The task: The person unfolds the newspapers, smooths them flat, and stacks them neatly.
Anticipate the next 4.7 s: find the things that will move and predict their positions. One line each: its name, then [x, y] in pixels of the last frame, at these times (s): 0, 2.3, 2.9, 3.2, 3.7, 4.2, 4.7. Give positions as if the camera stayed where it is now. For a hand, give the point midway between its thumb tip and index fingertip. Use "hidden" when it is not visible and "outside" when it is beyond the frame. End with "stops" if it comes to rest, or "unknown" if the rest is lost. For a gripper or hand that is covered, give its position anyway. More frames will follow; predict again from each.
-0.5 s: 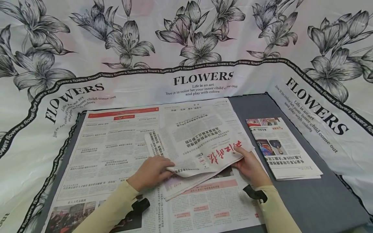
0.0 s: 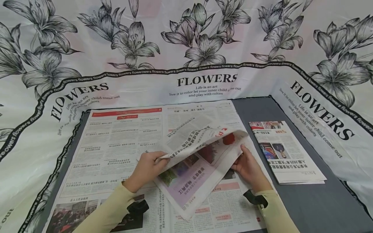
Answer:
newspaper with flower photos and pink page: [195, 159] [166, 156] [168, 159] [168, 162] [171, 164] [187, 166] [197, 162]
left hand: [173, 157] [93, 159] [98, 160] [103, 144] [106, 141] [113, 128] [127, 138]
right hand: [238, 144] [238, 150] [238, 154] [217, 129] [200, 124] [218, 136] [234, 147]

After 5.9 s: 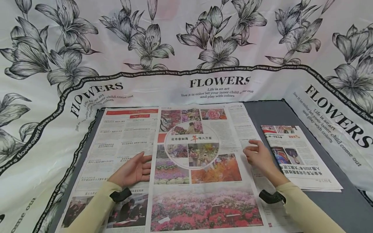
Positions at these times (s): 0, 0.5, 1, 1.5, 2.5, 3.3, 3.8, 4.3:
newspaper with flower photos and pink page: [199, 168] [199, 169] [199, 168] [200, 168] [201, 164] [206, 160] [192, 159] [190, 158]
left hand: [154, 153] [152, 152] [152, 152] [152, 152] [160, 159] [127, 153] [97, 162] [96, 163]
right hand: [247, 144] [190, 154] [150, 183] [152, 178] [169, 160] [243, 112] [281, 144] [277, 160]

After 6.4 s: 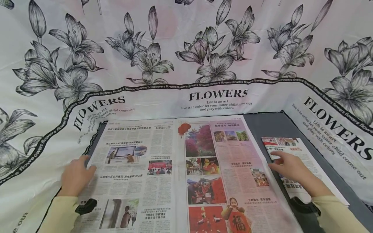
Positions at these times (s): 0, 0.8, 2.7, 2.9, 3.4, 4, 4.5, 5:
newspaper with cityscape photo: [300, 162] [300, 162] [300, 162] [301, 169] [299, 167] [270, 128] [203, 145] [199, 151]
left hand: [103, 157] [167, 159] stops
right hand: [269, 159] [218, 152] [314, 164] [315, 166] [315, 162] [288, 124] [218, 138] [210, 151]

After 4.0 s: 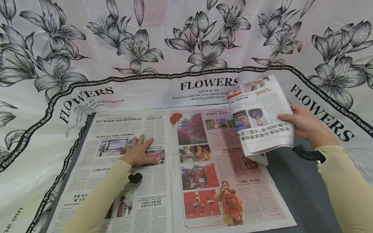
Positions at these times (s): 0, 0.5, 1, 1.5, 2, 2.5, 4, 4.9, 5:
newspaper with cityscape photo: [261, 118] [196, 136] [192, 142] [192, 146] [192, 143] [192, 144] [188, 144] [169, 148] [169, 149]
right hand: [276, 113] [210, 128] [203, 141] [204, 140] [221, 143] stops

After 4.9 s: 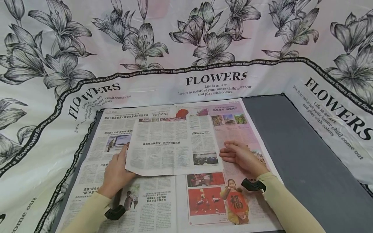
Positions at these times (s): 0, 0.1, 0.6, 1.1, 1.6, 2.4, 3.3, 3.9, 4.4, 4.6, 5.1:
newspaper with cityscape photo: [174, 145] [174, 145] [174, 145] [174, 145] [173, 145] [176, 147] [189, 150] [181, 147] [181, 151] stops
left hand: [138, 156] [139, 158] [143, 163] [145, 163] [145, 163] [144, 159] [144, 151] [152, 154] [151, 157] [150, 156] [151, 152]
right hand: [227, 143] [227, 143] [227, 143] [213, 122] [195, 119] [202, 119] [228, 150] [219, 157] [222, 152] [223, 145] [173, 158]

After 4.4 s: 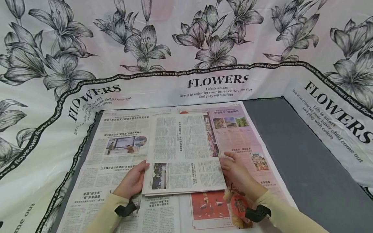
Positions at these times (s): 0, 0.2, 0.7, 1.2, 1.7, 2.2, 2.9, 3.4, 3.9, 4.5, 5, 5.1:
newspaper with cityscape photo: [184, 153] [184, 154] [184, 153] [184, 153] [184, 154] [184, 152] [190, 152] [198, 148] [184, 150] [185, 150] [187, 149] [189, 148]
left hand: [153, 160] [152, 159] [153, 155] [150, 154] [151, 155] [150, 155] [155, 162] [139, 156] [127, 160] [125, 159] [131, 160] [133, 161]
right hand: [225, 155] [226, 147] [176, 161] [153, 175] [156, 171] [162, 161] [204, 124] [256, 127] [260, 158] [261, 162] [250, 167] [244, 169]

